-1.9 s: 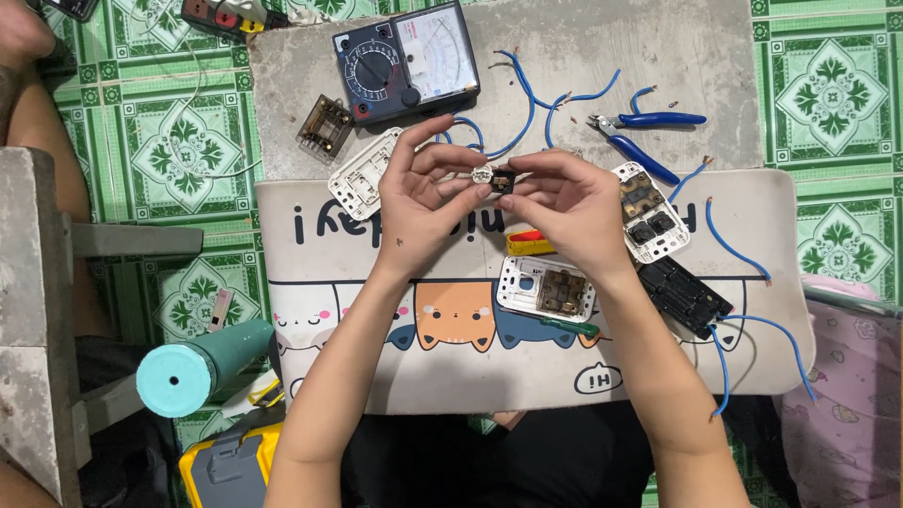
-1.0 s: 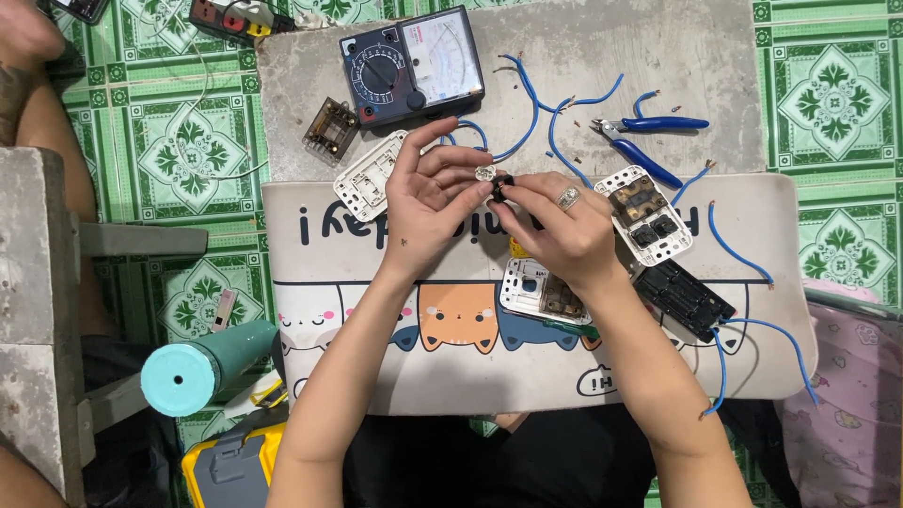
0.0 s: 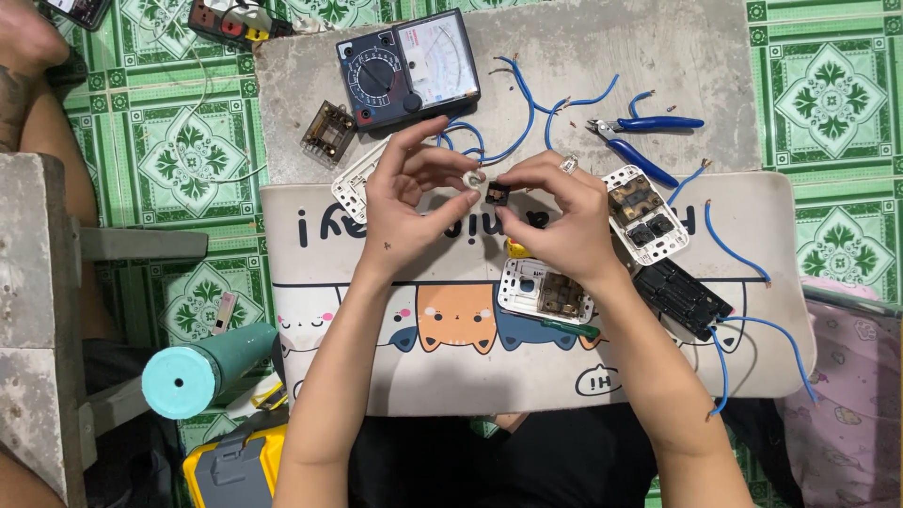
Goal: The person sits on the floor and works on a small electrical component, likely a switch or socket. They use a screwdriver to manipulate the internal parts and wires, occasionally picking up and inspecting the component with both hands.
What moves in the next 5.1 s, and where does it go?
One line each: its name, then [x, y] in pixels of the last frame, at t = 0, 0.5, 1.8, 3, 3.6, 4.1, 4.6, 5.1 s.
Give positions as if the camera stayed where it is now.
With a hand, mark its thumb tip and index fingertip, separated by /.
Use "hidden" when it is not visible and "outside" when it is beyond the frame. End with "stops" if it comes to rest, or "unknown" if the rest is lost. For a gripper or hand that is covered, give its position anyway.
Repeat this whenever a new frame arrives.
small white round switch part: [474, 179] [487, 182] [474, 170] [504, 188] stops
small black switch housing: [498, 193] [524, 169] hidden hidden hidden hidden hidden hidden
left hand: [479, 195]/[443, 119] [494, 199]/[484, 157] [480, 180]/[475, 152] [502, 202]/[498, 173] [495, 192]/[495, 170] [503, 189]/[500, 168] stops
right hand: [501, 204]/[498, 181] [518, 178]/[525, 151] [577, 154]/[563, 148] [516, 186]/[504, 184] [497, 200]/[499, 176] [501, 189]/[498, 185] stops

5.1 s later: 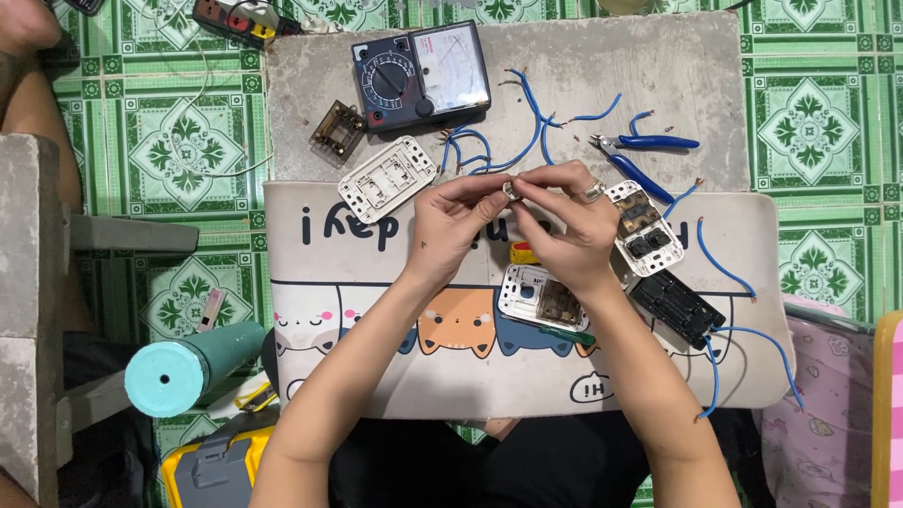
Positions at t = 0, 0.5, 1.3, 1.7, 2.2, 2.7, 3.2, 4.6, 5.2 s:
small white round switch part: [509, 189] [516, 192] [512, 219] stops
small black switch housing: hidden hidden hidden [462, 218] [490, 192] [501, 188] stops
left hand: [509, 191]/[506, 173] [517, 197]/[512, 175] [512, 230]/[522, 201] [481, 233]/[487, 194] [507, 201]/[502, 158] [489, 182]/[506, 166] [492, 187]/[502, 169] [499, 190]/[507, 169] [495, 194]/[503, 171]
right hand: [513, 196]/[513, 186] [529, 185]/[525, 176] [576, 162]/[572, 153] [575, 169]/[566, 162] [517, 191]/[517, 178] [535, 174]/[529, 173] [520, 184]/[518, 189] stops

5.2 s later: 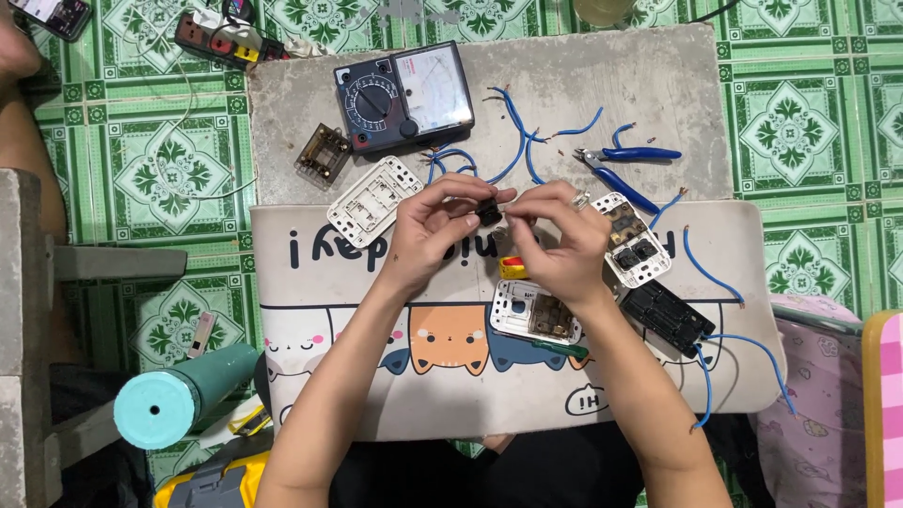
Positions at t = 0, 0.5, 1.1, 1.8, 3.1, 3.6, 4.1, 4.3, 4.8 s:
small black switch housing: [488, 213] [489, 212] [496, 213] [497, 224] stops
left hand: [482, 215]/[489, 192] [481, 217]/[491, 193] [487, 218]/[490, 192] [486, 218]/[495, 208] stops
right hand: [512, 208]/[505, 213] [508, 215]/[512, 204] [505, 213]/[511, 202] [504, 220]/[515, 194] [517, 241]/[499, 240] [521, 247]/[504, 249] [523, 247]/[503, 250] [536, 247]/[513, 243] [507, 234]/[506, 213]

